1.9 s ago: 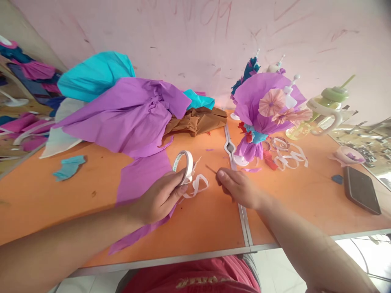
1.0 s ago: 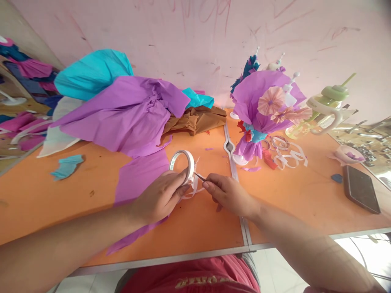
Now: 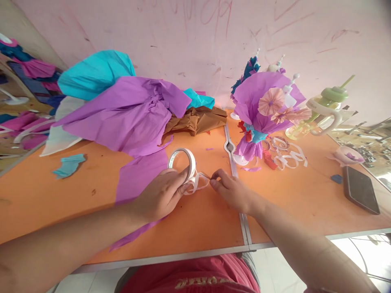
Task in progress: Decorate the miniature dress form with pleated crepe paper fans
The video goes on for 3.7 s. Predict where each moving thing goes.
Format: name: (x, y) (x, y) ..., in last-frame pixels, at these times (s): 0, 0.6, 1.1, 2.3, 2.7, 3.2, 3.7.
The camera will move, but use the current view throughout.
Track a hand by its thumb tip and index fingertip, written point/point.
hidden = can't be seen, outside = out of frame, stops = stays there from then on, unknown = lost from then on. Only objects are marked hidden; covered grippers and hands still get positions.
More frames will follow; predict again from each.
white tape roll: (182, 164) (188, 170) (198, 158) (203, 143) stops
yellow thread snips: (215, 180) (223, 173) (237, 174) (236, 163) (222, 170) (224, 171) (224, 172)
left hand: (188, 184)/(196, 178) (190, 188)/(205, 175) (190, 165)/(202, 154) (210, 164)/(210, 164) (212, 167)/(211, 166) stops
right hand: (211, 178)/(212, 181) (211, 178)/(213, 179) (231, 175)/(229, 177) (225, 168)/(225, 155) (217, 174)/(220, 171) (218, 176)/(222, 176) (217, 176)/(221, 178)

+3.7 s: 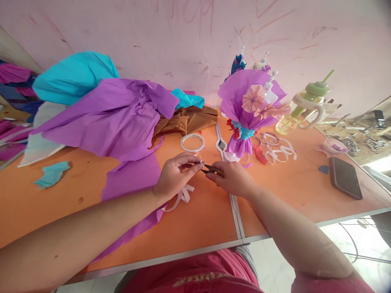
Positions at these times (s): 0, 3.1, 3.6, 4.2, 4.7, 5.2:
white tape roll: (192, 143) (78, 174) (85, 177) stops
yellow thread snips: (214, 170) (254, 182) stops
tangled white tape backing strip: (183, 195) (74, 193) (85, 192) stops
small purple crepe paper sheet: (131, 187) (131, 187) (145, 190) (181, 168) (183, 163) (187, 162)
right hand: (208, 174)/(213, 176) (78, 189)/(78, 178) (176, 209)/(165, 197) (197, 198)/(190, 196) (199, 187)/(194, 186) (200, 182)/(198, 182)

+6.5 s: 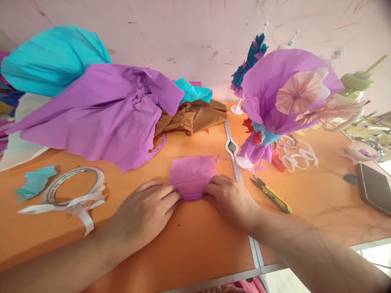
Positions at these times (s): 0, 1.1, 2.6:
small purple crepe paper sheet: (192, 177) (195, 189) (194, 197)
left hand: (173, 200)/(180, 199) (174, 198)/(182, 197) (181, 196)/(185, 199)
right hand: (206, 194)/(208, 196) (206, 192)/(206, 194) (200, 202)/(203, 192)

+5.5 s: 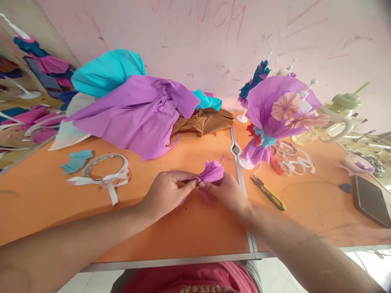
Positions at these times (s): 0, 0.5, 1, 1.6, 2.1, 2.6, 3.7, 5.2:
small purple crepe paper sheet: (205, 176) (205, 181) (198, 178) (199, 181) (198, 181) (200, 181) (202, 180) (203, 179)
left hand: (199, 181)/(203, 179) (200, 179)/(204, 182) (196, 174)/(196, 162) (196, 177)/(199, 164) (195, 180)/(196, 160) (191, 181)/(194, 165) (197, 186)/(195, 181) (195, 182)/(196, 180)
right hand: (195, 185)/(204, 181) (198, 183)/(207, 181) (196, 183)/(196, 185) (194, 186)/(198, 187) (194, 186)/(195, 187) (198, 186)/(200, 184) (200, 183)/(204, 190) (200, 184)/(202, 186)

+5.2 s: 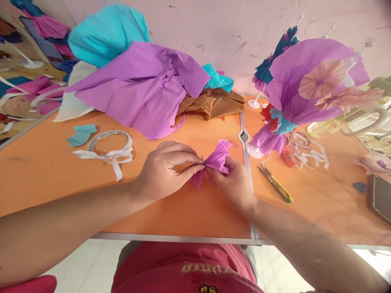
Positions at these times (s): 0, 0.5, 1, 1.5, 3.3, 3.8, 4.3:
small purple crepe paper sheet: (210, 163) (212, 163) (211, 162) (202, 162) hidden (187, 160) (195, 161)
thin purple crepe paper strip: hidden hidden hidden hidden (232, 160) (205, 135) (205, 135)
right hand: (206, 168)/(208, 170) (207, 166)/(211, 171) (206, 172)/(208, 170) (209, 168)/(208, 167) (244, 160)/(236, 158) (208, 177)/(201, 173) (205, 177)/(198, 168)

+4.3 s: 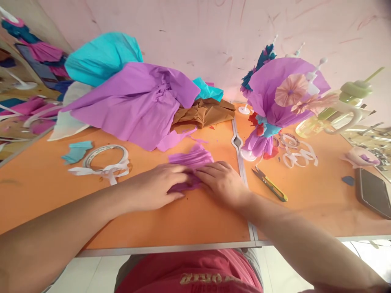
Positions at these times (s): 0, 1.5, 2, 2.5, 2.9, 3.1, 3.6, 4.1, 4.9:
small purple crepe paper sheet: (190, 168) (198, 176) (197, 181) (196, 185) (197, 194) (196, 197) (159, 129) (170, 140) (189, 155)
thin purple crepe paper strip: (199, 141) (199, 141) (199, 141) (199, 141) (199, 141) (199, 141) (194, 142) (190, 142) (181, 152)
left hand: (184, 189)/(194, 181) (180, 179)/(189, 181) (184, 182)/(192, 182) (188, 184)/(194, 183) (193, 192)/(197, 196) (194, 196)/(195, 201) (159, 134)/(160, 134) (171, 142)/(173, 146) (186, 159)/(188, 160)
right hand: (201, 183)/(193, 175) (206, 180)/(206, 179) (206, 180)/(208, 182) (208, 184)/(204, 187) (208, 191)/(203, 195) (207, 194)/(202, 199) (200, 148)/(200, 144) (201, 151)/(199, 154) (188, 157)/(200, 149)

